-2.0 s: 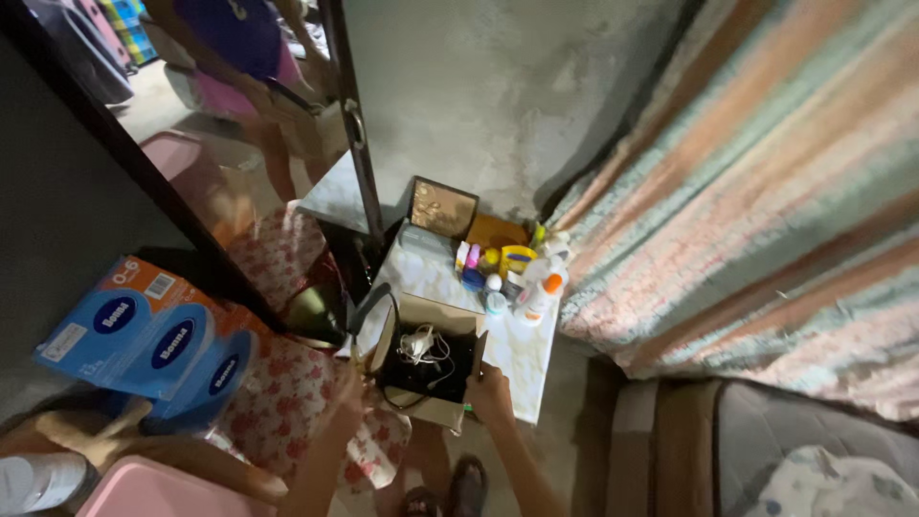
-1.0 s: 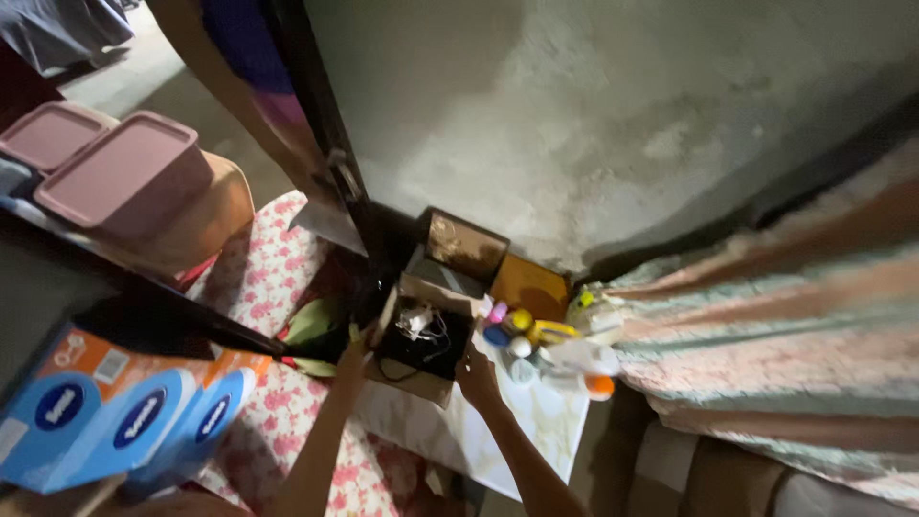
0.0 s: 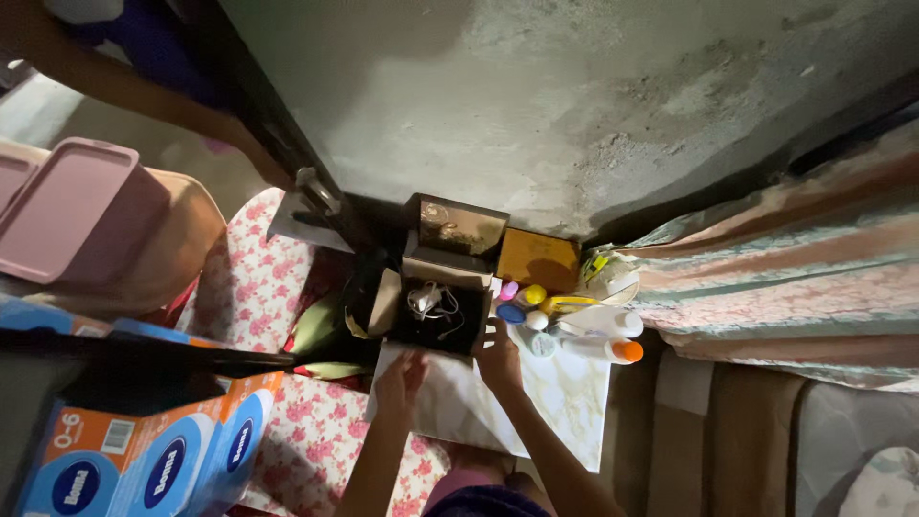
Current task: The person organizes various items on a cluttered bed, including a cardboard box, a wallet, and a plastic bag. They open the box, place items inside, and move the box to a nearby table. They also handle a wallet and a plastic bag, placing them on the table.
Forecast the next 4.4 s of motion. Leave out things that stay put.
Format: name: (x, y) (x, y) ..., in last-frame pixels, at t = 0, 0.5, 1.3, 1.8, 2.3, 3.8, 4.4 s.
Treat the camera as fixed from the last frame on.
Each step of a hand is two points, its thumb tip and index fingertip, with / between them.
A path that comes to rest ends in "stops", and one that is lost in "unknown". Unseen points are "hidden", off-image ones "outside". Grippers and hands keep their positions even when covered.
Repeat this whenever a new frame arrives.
open cardboard box with cables: (435, 316) (431, 316) (434, 323) (437, 334) (445, 349) hidden hidden
left hand: (408, 358)/(413, 353) (427, 330)/(413, 337) (419, 352)/(405, 355) (425, 362)/(415, 364) (480, 350)/(467, 346) outside outside
right hand: (478, 339)/(489, 322) (467, 345)/(482, 332) (478, 349)/(490, 333) (485, 346)/(495, 334) (520, 359)/(525, 344) outside outside

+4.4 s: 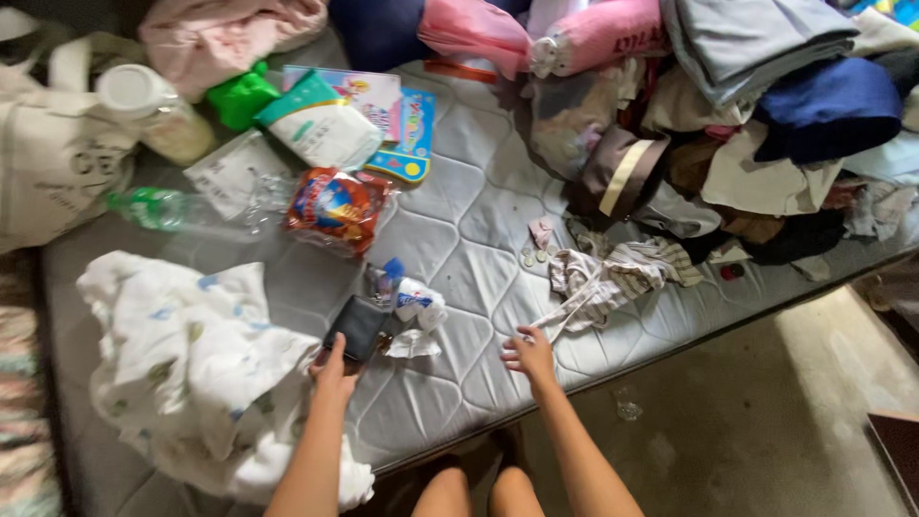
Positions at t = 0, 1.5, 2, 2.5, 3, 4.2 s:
black wallet: (355, 329) (592, 259) (669, 254) (647, 197) (659, 256) (616, 288)
striped white cloth: (615, 279) (556, 226) (612, 290) (586, 215) (609, 248) (600, 335)
left hand: (343, 334)/(333, 336) (578, 266)/(565, 256) (620, 251)/(602, 224) (614, 221)/(601, 201) (591, 250)/(613, 235) (533, 301)/(562, 261)
right hand: (515, 339)/(518, 330) (588, 211)/(579, 204) (634, 217)/(611, 235) (621, 228)/(605, 185) (691, 151)/(670, 161) (603, 291)/(595, 288)

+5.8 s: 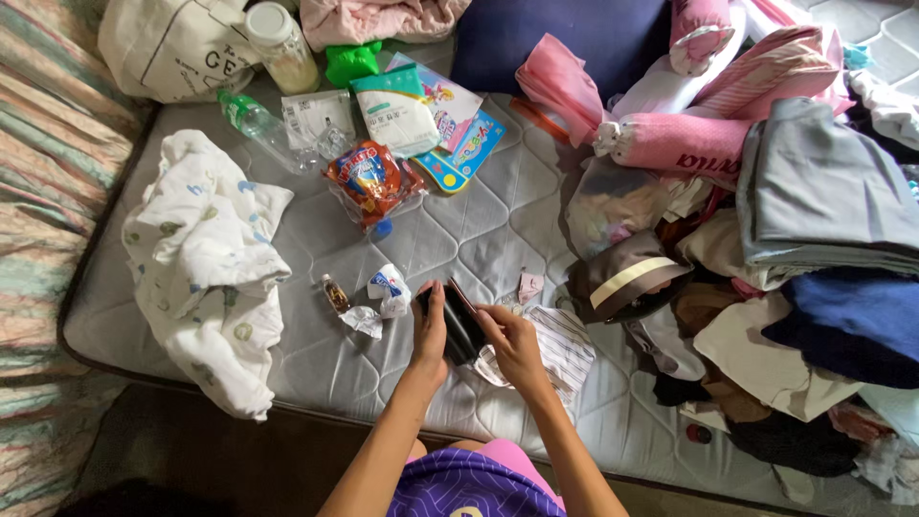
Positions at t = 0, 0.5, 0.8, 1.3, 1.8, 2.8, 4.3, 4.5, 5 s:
black wallet: (454, 322) (456, 306) (454, 299) (456, 297) (469, 293) (467, 312) (452, 290) (453, 287) (429, 305)
coins: (517, 302) (517, 302) (517, 302) (517, 302) hidden hidden (519, 297) (520, 296) (501, 281)
left hand: (434, 288)/(435, 285) (435, 271)/(441, 270) (432, 262)/(445, 266) (437, 261)/(451, 266) (463, 287)/(462, 286) (451, 287)/(455, 282) (452, 296)/(448, 270) (451, 295)/(438, 262) (436, 301)/(425, 290)
right hand: (480, 317)/(472, 307) (474, 302)/(468, 291) (472, 299)/(467, 289) (473, 297)/(470, 289) (479, 297)/(492, 285) (487, 285)/(497, 277) (510, 308)/(518, 286) (509, 309)/(513, 294) (494, 282)/(494, 271)

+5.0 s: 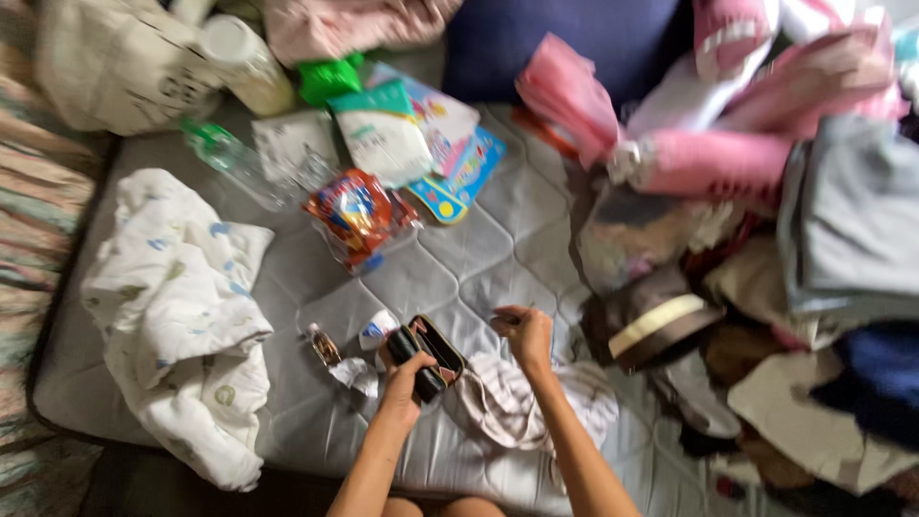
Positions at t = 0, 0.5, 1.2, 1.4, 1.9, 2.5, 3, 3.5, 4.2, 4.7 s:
black wallet: (425, 358) (383, 399) (343, 456) (327, 474) (270, 494) outside outside outside outside outside
left hand: (431, 356)/(419, 339) (395, 387)/(371, 356) (311, 433)/(323, 401) (318, 410)/(345, 393) (239, 458)/(261, 454) outside outside outside outside outside
right hand: (495, 323)/(496, 309) (398, 378)/(393, 368) (360, 367)/(366, 335) (313, 404)/(314, 357) (348, 465)/(333, 423) outside outside outside outside outside

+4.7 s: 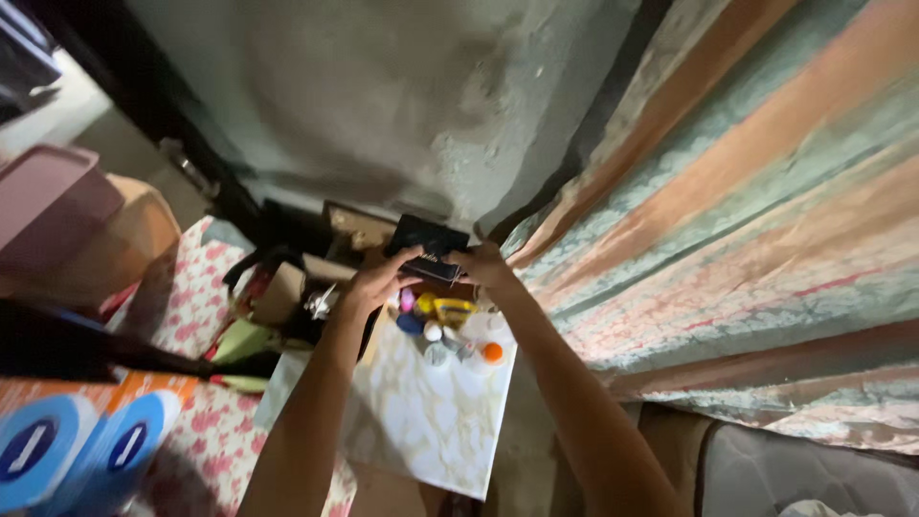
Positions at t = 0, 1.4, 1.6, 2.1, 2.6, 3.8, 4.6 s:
black wallet: (429, 248) (490, 250) (490, 250) hidden hidden hidden hidden
left hand: (415, 249)/(413, 240) (482, 232)/(473, 222) (580, 328)/(577, 316) outside outside outside outside
right hand: (446, 258)/(450, 252) (481, 283)/(491, 278) (590, 357)/(602, 334) outside outside outside outside

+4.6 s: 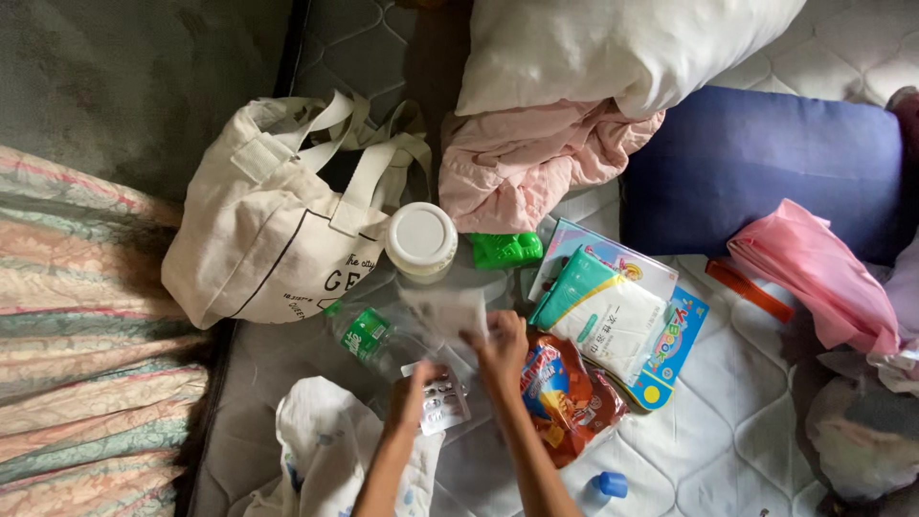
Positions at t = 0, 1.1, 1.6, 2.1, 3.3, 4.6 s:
white plastic mailer bag with label: (448, 310) (537, 511) outside (617, 494) outside outside
small clear packet of trinkets: (438, 398) hidden hidden hidden outside hidden
left hand: (423, 358)/(446, 366) outside outside outside outside outside
right hand: (470, 334)/(483, 322) outside outside outside outside outside

